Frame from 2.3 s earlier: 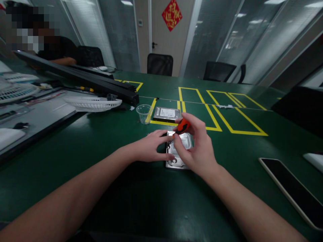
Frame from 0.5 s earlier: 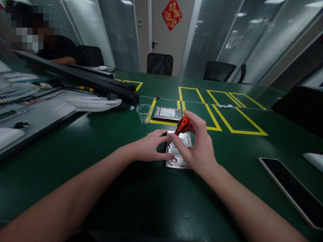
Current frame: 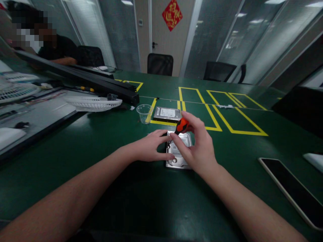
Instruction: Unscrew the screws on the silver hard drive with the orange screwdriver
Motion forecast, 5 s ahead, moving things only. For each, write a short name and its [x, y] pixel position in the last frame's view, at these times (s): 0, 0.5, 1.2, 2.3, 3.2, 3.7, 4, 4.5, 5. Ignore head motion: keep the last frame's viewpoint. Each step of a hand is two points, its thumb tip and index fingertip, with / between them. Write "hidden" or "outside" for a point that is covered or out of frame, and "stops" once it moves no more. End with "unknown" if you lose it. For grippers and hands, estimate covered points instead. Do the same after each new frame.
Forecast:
right hand: [174, 136]/[181, 112] [174, 137]/[181, 112] [177, 136]/[182, 112] [177, 136]/[183, 110] [178, 136]/[184, 109] [177, 136]/[187, 109] [175, 136]/[181, 113] stops

